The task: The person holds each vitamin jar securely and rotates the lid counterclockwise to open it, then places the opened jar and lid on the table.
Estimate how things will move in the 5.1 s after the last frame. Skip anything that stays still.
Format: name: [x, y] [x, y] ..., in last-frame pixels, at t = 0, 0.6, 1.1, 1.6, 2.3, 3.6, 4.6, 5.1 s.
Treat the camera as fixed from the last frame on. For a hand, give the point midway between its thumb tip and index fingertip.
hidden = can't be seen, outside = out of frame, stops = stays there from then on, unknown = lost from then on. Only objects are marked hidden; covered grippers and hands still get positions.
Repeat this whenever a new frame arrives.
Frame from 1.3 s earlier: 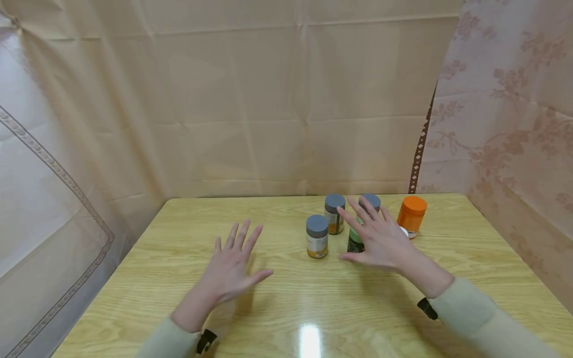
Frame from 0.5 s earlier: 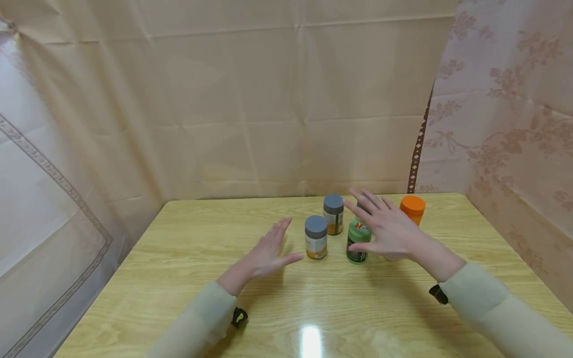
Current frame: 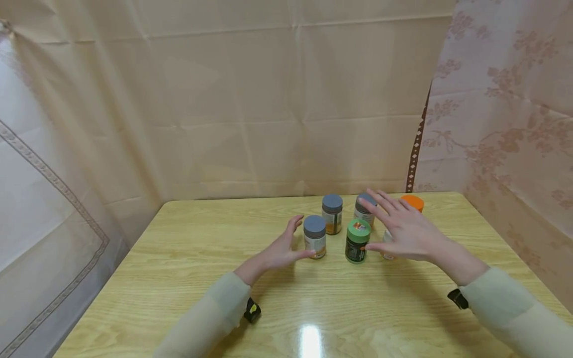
gray vitamin jar with white and yellow label: [315, 244] [315, 244] [314, 244] [309, 246] [288, 238] [276, 231] [280, 235] [281, 237]
gray lid with orange inside: [314, 225] [315, 225] [314, 225] [312, 225] [298, 219] [298, 223] [301, 226] [304, 229]
left hand: [309, 231] [316, 233] [317, 233] [313, 235] [295, 229] [287, 230] [290, 234] [292, 236]
right hand: [364, 223] [388, 228] [391, 229] [378, 220] [360, 212] [322, 210] [301, 226] [302, 231]

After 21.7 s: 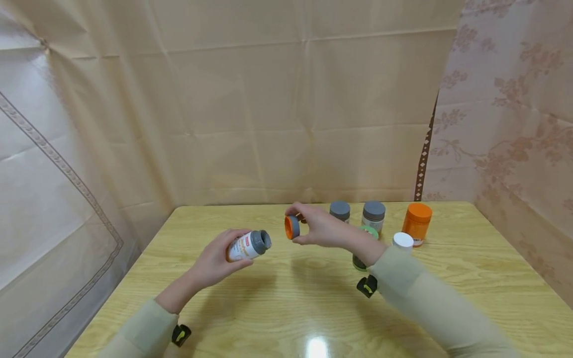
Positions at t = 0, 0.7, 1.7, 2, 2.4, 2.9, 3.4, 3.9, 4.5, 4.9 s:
gray vitamin jar with white and yellow label: [248, 246] [235, 243] [231, 236] stops
gray lid with orange inside: [292, 227] [274, 234] [258, 249] [256, 251] [254, 258] stops
left hand: [253, 247] [241, 245] [234, 233] [232, 233] [230, 233] [230, 235] [230, 235] [227, 234] [219, 228] [218, 221]
right hand: [290, 229] [274, 236] [257, 251] [256, 253] [254, 259] [252, 262] [254, 260] [262, 252] [284, 229] [289, 222]

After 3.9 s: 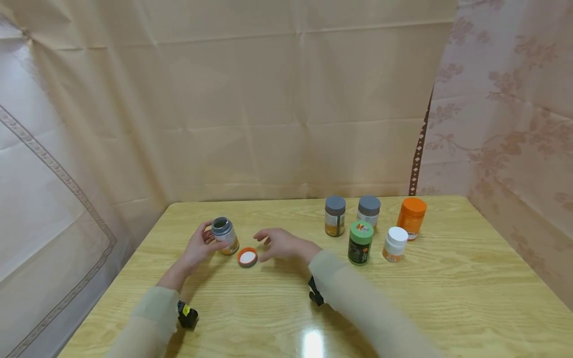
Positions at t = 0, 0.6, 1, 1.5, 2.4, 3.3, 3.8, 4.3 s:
left hand: [222, 231] [214, 225] [212, 218] [223, 211] [268, 212] [309, 215] [323, 213] [332, 213]
right hand: [258, 248] [279, 226] [284, 218] [304, 212] [348, 215] [370, 225] [382, 229] [392, 232]

